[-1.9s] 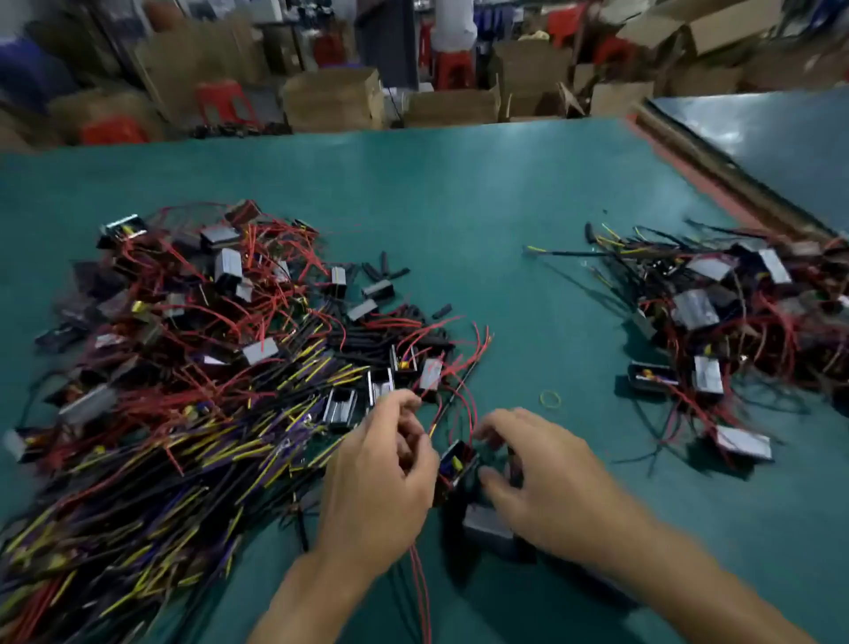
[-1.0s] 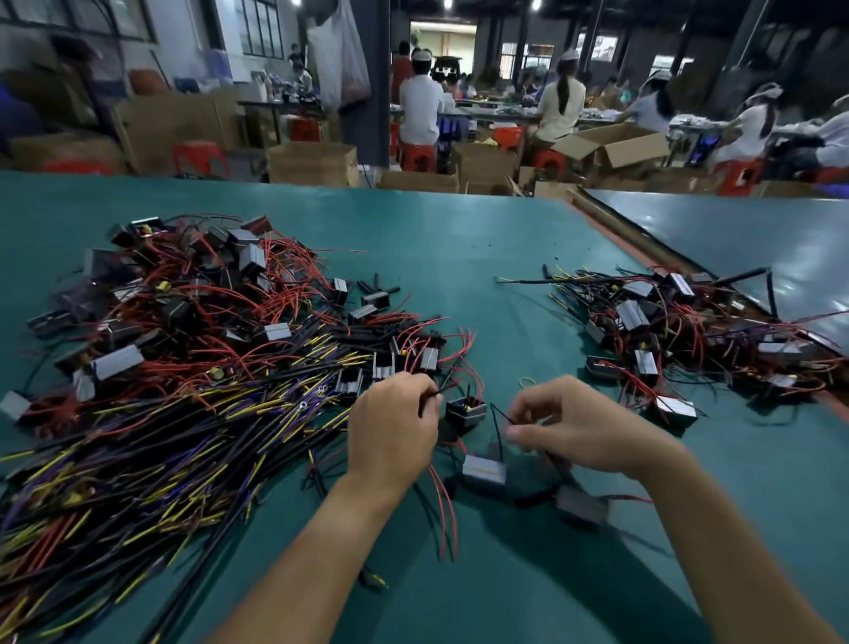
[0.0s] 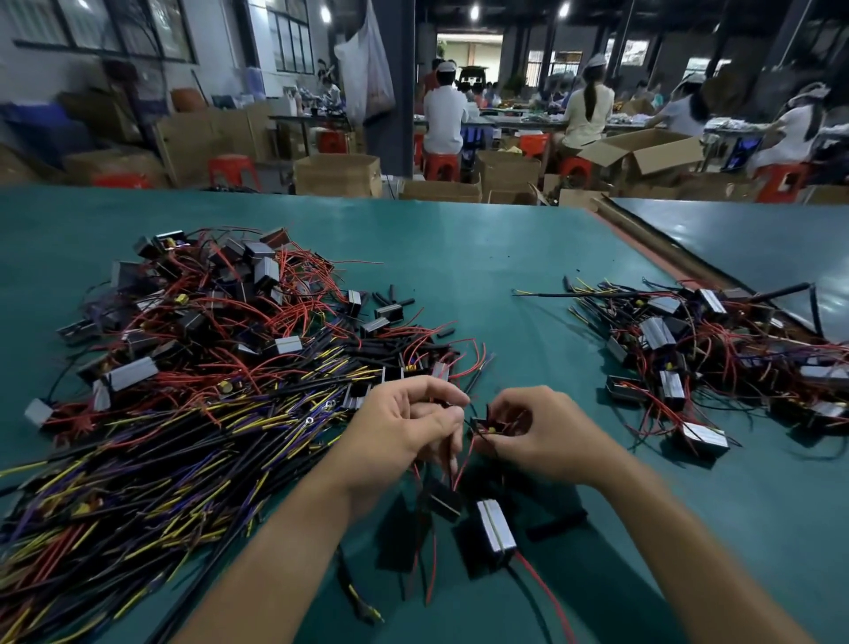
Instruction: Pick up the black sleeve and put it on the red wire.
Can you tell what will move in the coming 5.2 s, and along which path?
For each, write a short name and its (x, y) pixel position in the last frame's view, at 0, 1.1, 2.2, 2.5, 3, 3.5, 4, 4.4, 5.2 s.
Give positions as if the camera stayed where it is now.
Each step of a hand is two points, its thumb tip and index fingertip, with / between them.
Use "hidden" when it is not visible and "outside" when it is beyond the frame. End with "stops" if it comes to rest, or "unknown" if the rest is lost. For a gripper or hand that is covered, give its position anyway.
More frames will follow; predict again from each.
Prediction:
pair of wired modules with red and black leads: (488, 526) (492, 535) (475, 540) (462, 537) (469, 531) (474, 529) stops
black sleeve tube: hidden hidden hidden hidden (478, 340) (487, 355) (485, 361) (484, 357) (471, 366)
left hand: (458, 413)/(465, 412) (455, 402)/(460, 404) (453, 424)/(454, 422) (448, 420)/(448, 418) (455, 407)/(450, 402) (457, 411)/(459, 401) (459, 417)/(466, 412) (468, 419)/(468, 401) (472, 421)/(461, 409)
right hand: (473, 441)/(488, 431) (516, 396)/(500, 397) (362, 346)/(365, 350) (381, 365)/(381, 362) (466, 360)/(460, 350) (474, 359)/(476, 370) (472, 355)/(477, 365) (472, 352)/(473, 360) (460, 366)/(461, 371)

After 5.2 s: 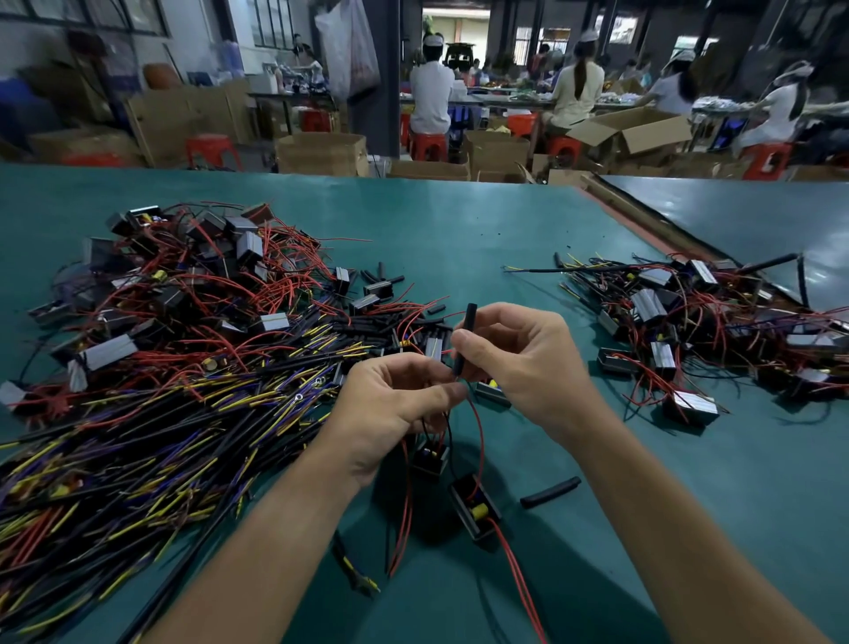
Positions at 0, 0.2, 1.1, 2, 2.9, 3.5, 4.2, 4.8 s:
pair of wired modules with red and black leads: (471, 503) (472, 500) (474, 495) (472, 510) (463, 497) (478, 484) (483, 493) (491, 510)
black sleeve tube: (464, 337) (460, 348) (466, 346) (445, 354) (423, 371) (437, 393) (452, 419) (461, 424)
left hand: (465, 393)/(455, 381) (462, 402)/(450, 377) (463, 412)/(441, 381) (458, 366)/(456, 355) (447, 378)/(431, 368) (455, 360)/(445, 375) (465, 394)/(427, 367) (473, 410)/(420, 367)
right hand: (453, 337)/(454, 342) (447, 353)/(448, 353) (450, 376)/(459, 373) (453, 404)/(457, 384) (449, 430)/(447, 394) (451, 430)/(446, 384) (446, 383)/(445, 334) (448, 381)/(449, 361)

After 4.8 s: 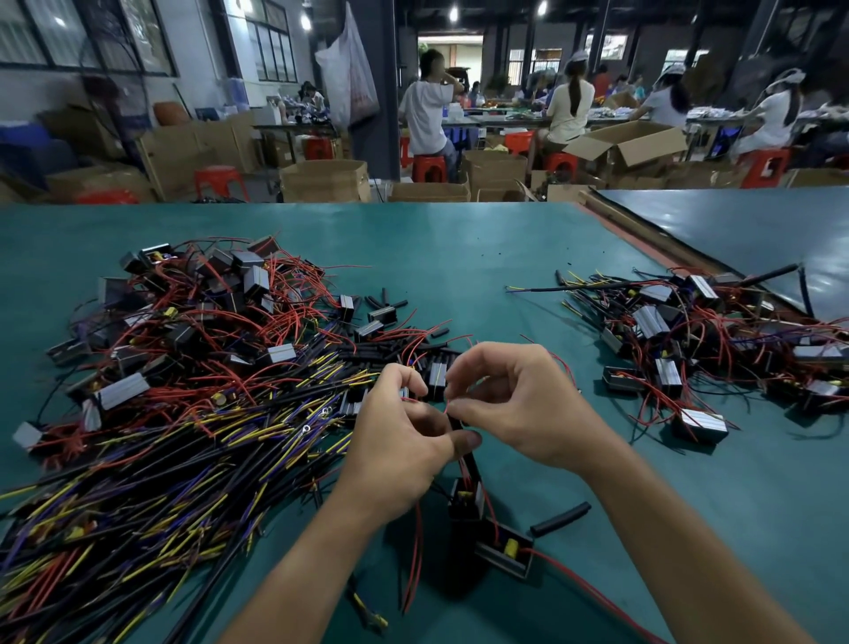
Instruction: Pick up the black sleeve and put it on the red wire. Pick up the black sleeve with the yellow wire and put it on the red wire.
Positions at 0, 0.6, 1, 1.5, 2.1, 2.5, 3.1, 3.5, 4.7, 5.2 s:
pair of wired modules with red and black leads: (499, 542) (505, 528) (514, 538) (504, 529) (503, 509) (489, 516) (480, 523) stops
black sleeve tube: (466, 453) (482, 436) (488, 453) (479, 449) (488, 424) (483, 431) (480, 431) (474, 431) (471, 432) (467, 436)
left hand: (477, 438)/(423, 397) (476, 426)/(472, 411) (489, 427)/(482, 433) (482, 428)/(475, 424) (467, 424)/(470, 431) (456, 405)/(467, 434) (490, 454)/(470, 436) (486, 450)/(458, 439) (485, 453)/(454, 445) (451, 406)/(433, 447)
right hand: (451, 409)/(451, 391) (465, 389)/(465, 370) (472, 394)/(476, 376) (470, 395)/(467, 367) (486, 375)/(491, 353) (493, 381)/(489, 373) (447, 345)/(409, 326) (388, 343)/(388, 355) (382, 362)/(384, 364) (421, 328)/(412, 317)

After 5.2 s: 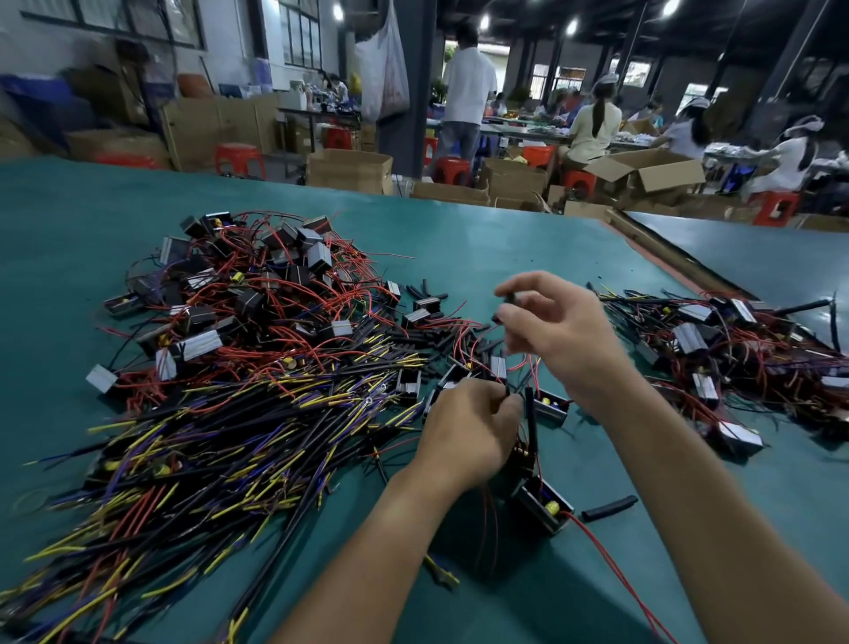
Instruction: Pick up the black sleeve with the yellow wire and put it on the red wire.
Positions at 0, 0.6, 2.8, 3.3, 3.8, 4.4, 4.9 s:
black sleeve tube: (531, 421) (535, 419) hidden (544, 432) (545, 424) (546, 429) (542, 433)
short thin black sleeve: (507, 303) (524, 357) hidden hidden hidden hidden hidden
black sleeved cable with yellow and purple wires: hidden hidden hidden (545, 292) (601, 314) (574, 331) (569, 333)
left hand: (518, 392)/(495, 429) (514, 390)/(526, 400) unknown
right hand: (500, 314)/(495, 303) (531, 354)/(524, 355) (329, 429)/(318, 421) (553, 260)/(561, 229) (583, 312)/(577, 330) (558, 336)/(549, 335) (556, 344)/(547, 340)

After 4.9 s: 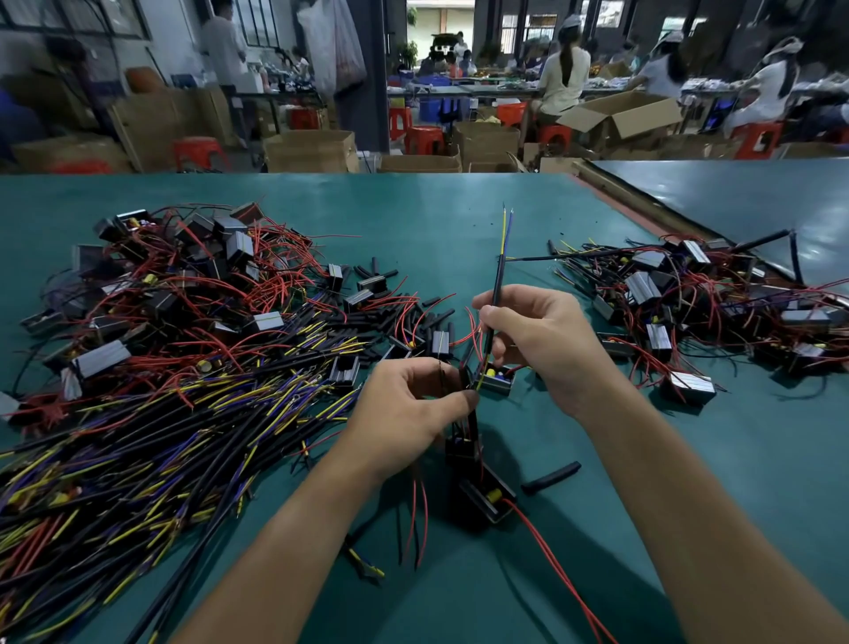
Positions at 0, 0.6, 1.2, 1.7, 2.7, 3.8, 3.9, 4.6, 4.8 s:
black sleeved cable with yellow and purple wires: (495, 300) (497, 299) (489, 303) (488, 307) (513, 275) (525, 275) stops
left hand: (476, 392)/(469, 397) (465, 382)/(463, 391) (459, 378)/(463, 394) (464, 381)/(466, 396) (458, 372)/(469, 373) (486, 381)/(486, 382) (484, 380)/(489, 385) (478, 386)/(475, 378) (476, 379)/(479, 377)
right hand: (483, 313)/(472, 310) (473, 371)/(474, 376) (489, 382)/(474, 376) (492, 377)/(478, 380) (474, 333)/(483, 340) (463, 331)/(478, 337) (463, 333)/(478, 339) (458, 338)/(477, 343) (456, 339)/(473, 346)

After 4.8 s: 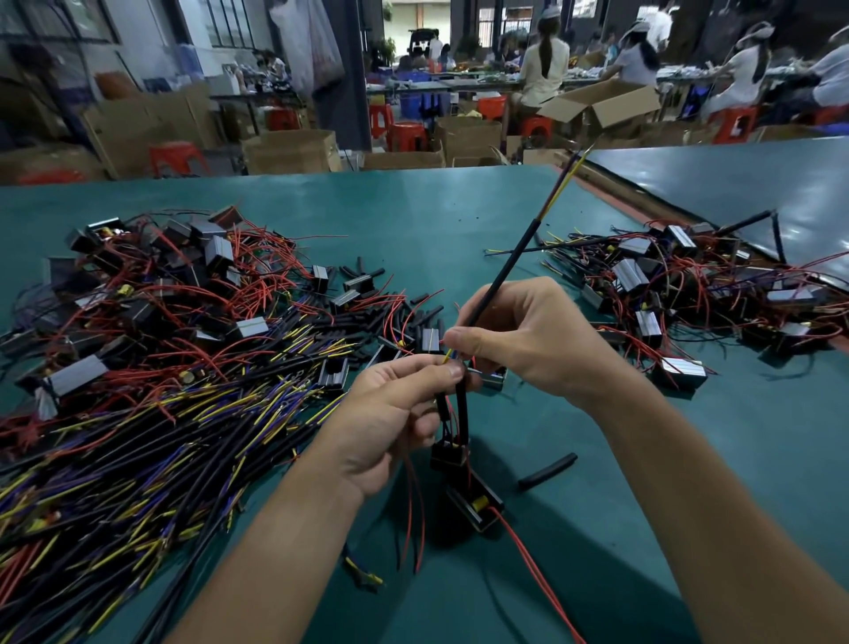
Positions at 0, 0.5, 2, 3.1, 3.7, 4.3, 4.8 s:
pair of wired modules with red and black leads: (472, 497) (469, 496) (456, 487) (443, 507) (444, 512) (442, 521) (438, 521)
black sleeve tube: (462, 410) (454, 409) (439, 409) (433, 424) (440, 422) (438, 433) (441, 439)
black sleeved cable with yellow and purple wires: (507, 268) (526, 288) (544, 349) (532, 352) (513, 354) stops
left hand: (465, 375)/(469, 372) (453, 366)/(457, 373) (439, 359)/(447, 368) (446, 373)/(454, 382) (447, 370)/(458, 386) (449, 382)/(458, 391) (454, 378)/(457, 389)
right hand: (443, 336)/(461, 341) (479, 289)/(502, 347) (449, 358)/(448, 363) (449, 367)/(452, 374) (458, 370)/(455, 373) (453, 376)/(458, 385) (473, 374)/(464, 385)

